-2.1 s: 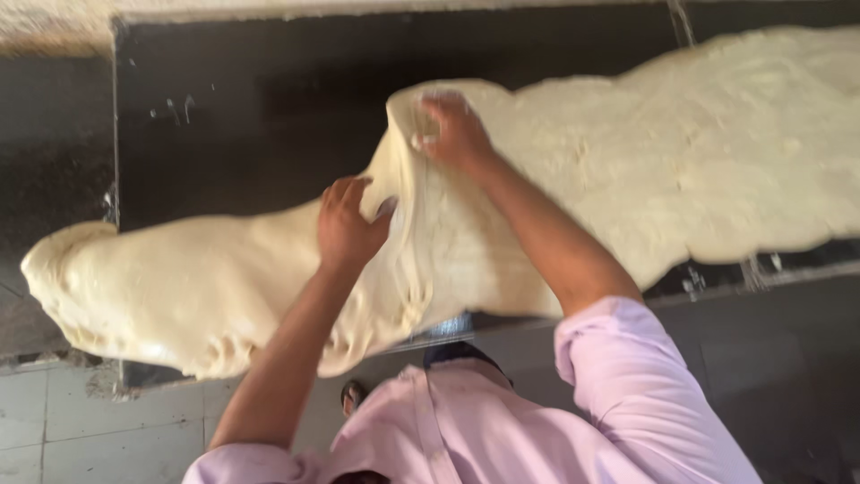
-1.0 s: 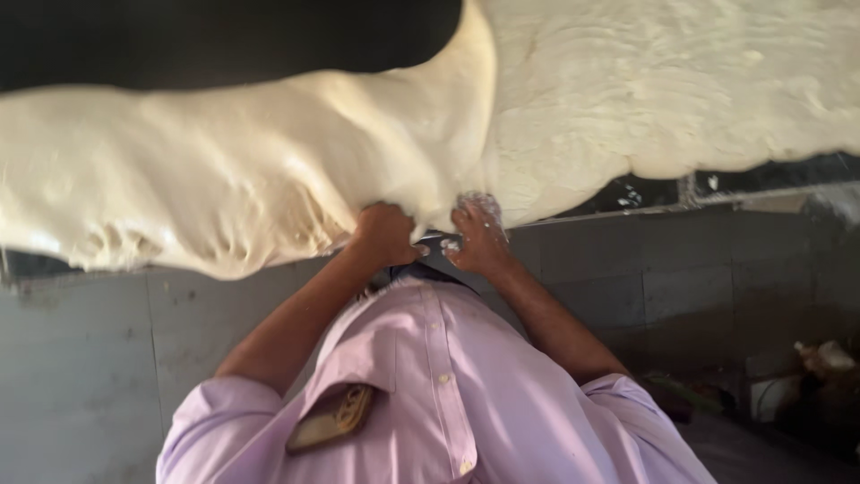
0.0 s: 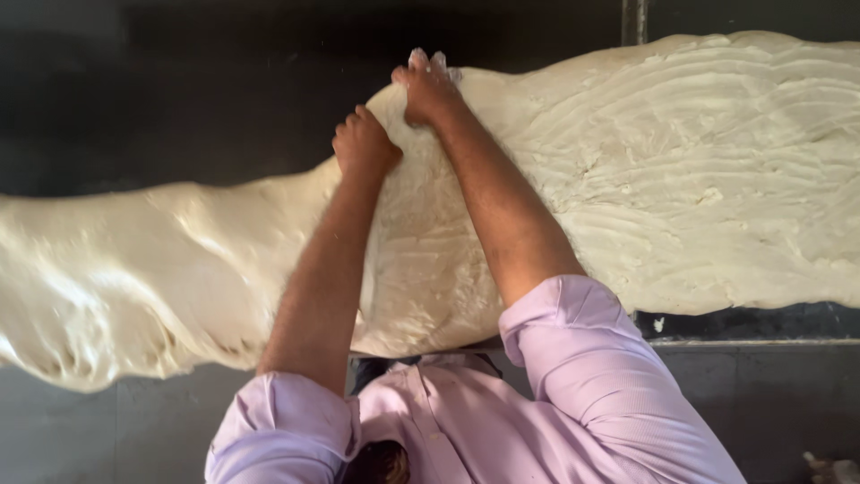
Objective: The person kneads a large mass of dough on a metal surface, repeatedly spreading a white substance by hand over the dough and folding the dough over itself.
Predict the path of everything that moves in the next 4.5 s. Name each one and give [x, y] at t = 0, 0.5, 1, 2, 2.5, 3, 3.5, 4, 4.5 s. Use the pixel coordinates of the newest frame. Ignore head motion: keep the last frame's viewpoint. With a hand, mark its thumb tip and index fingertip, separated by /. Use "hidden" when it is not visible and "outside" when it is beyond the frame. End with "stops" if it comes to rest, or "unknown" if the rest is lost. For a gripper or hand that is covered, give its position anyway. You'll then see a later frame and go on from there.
large cream-colored sheet of dough: [423, 222] [457, 257] [416, 259] [465, 255] [542, 223] [581, 257] [593, 253] [663, 231] [637, 214]
left hand: [386, 149]/[357, 109] [384, 269]/[400, 245] [455, 339]/[438, 322] [402, 137]/[384, 147] [534, 185]/[505, 146] [508, 259]/[519, 235] [587, 348]/[568, 331] [648, 179]/[623, 164] [600, 170]/[591, 138]
right hand: [417, 117]/[396, 82] [476, 244]/[469, 217] [484, 340]/[483, 322] [507, 236]/[513, 219] [540, 110]/[521, 80] [587, 202]/[580, 183] [618, 338]/[627, 316] [675, 160]/[690, 127] [653, 83]/[635, 68]

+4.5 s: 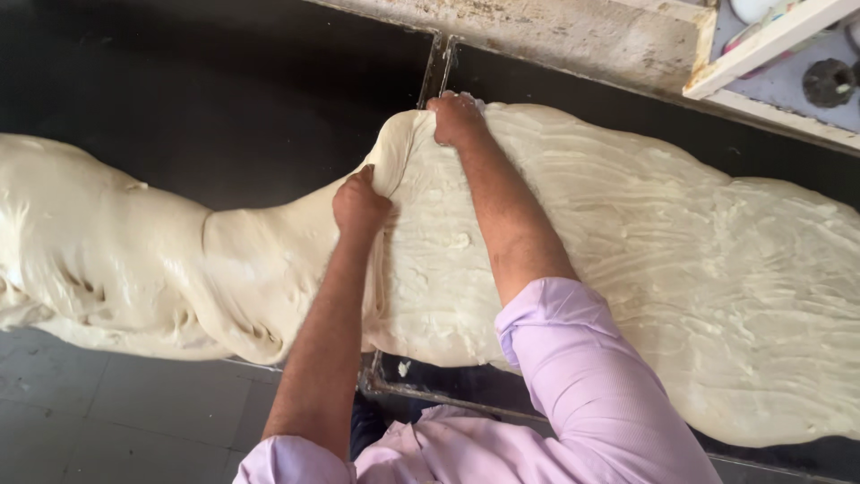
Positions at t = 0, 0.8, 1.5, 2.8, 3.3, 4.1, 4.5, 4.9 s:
large cream-colored sheet of dough: [423, 255] [452, 285] [439, 304] [547, 282] [557, 314] [626, 296] [607, 301] [652, 331]
left hand: [376, 200]/[372, 168] [434, 332]/[422, 322] [447, 402]/[449, 362] [520, 234]/[519, 209] [559, 439]/[566, 407] [664, 240]/[644, 187] [627, 246]/[622, 219] [677, 429]/[688, 409]
right hand: [445, 133]/[432, 118] [471, 348]/[496, 314] [465, 404]/[472, 371] [573, 196]/[564, 169] [593, 426]/[601, 397] [664, 180]/[669, 136] [662, 197]/[663, 166] [712, 435]/[718, 407]

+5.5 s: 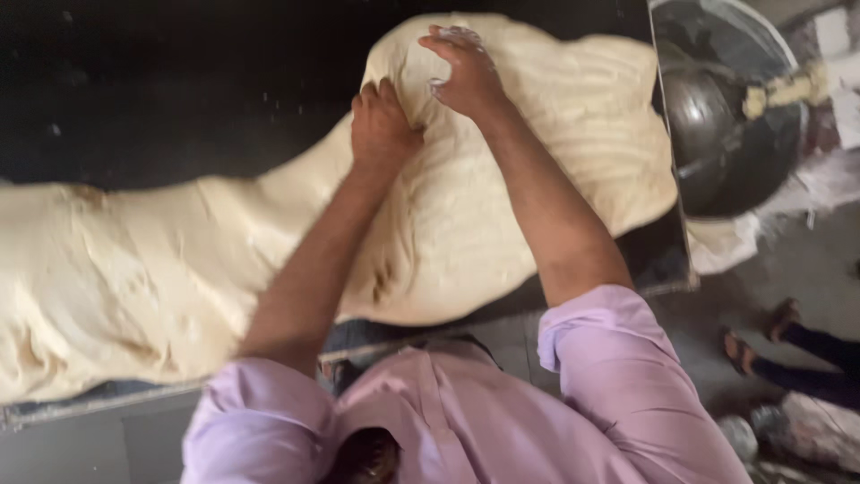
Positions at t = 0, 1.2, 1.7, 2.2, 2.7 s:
large cream-colored sheet of dough: [376, 235] [402, 246] [436, 217] [444, 214] [434, 239]
left hand: [415, 133]/[385, 89] [481, 338]/[455, 320] [597, 147]/[586, 102] [545, 127]/[546, 113] [559, 310]/[572, 288]
right hand: [432, 86]/[421, 44] [533, 318]/[533, 296] [595, 79]/[598, 37] [599, 89]/[588, 72] [614, 268]/[623, 245]

